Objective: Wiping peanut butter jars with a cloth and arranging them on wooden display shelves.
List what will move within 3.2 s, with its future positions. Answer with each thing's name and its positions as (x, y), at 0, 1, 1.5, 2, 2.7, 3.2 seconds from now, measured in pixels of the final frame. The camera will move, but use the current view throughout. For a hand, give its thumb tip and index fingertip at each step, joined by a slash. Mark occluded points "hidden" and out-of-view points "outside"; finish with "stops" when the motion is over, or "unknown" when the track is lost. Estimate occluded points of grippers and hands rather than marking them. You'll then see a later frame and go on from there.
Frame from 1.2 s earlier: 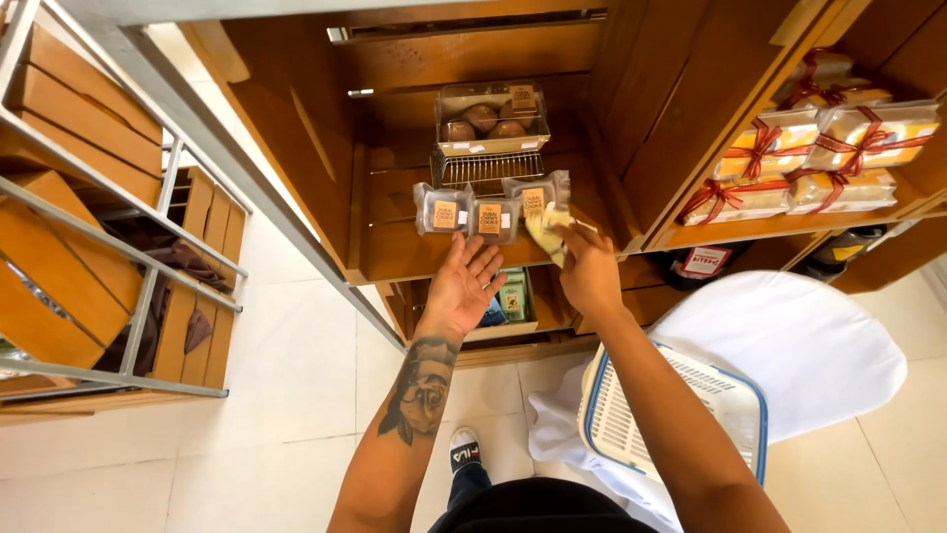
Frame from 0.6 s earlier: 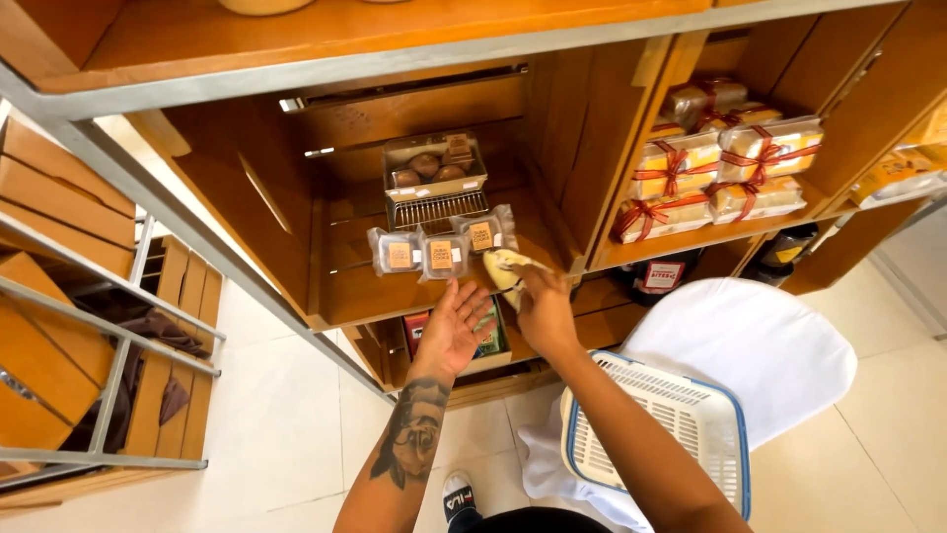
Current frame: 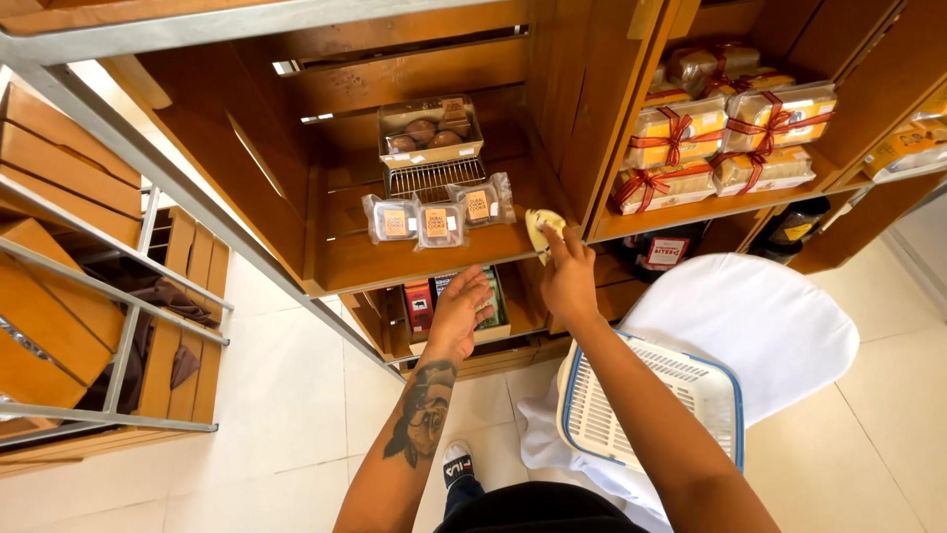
pale yellow cloth: (543, 228) (360, 303) (406, 301) (482, 357) (512, 369) (489, 356)
left hand: (485, 284)/(476, 268) (343, 317)/(370, 312) (373, 316)/(405, 312) (481, 351)/(494, 360) (493, 356)/(514, 358) (454, 338)/(492, 338)
right hand: (553, 262)/(543, 227) (384, 331)/(362, 301) (417, 331)/(394, 308) (504, 390)/(486, 362) (529, 397)/(515, 368) (506, 391)/(490, 357)

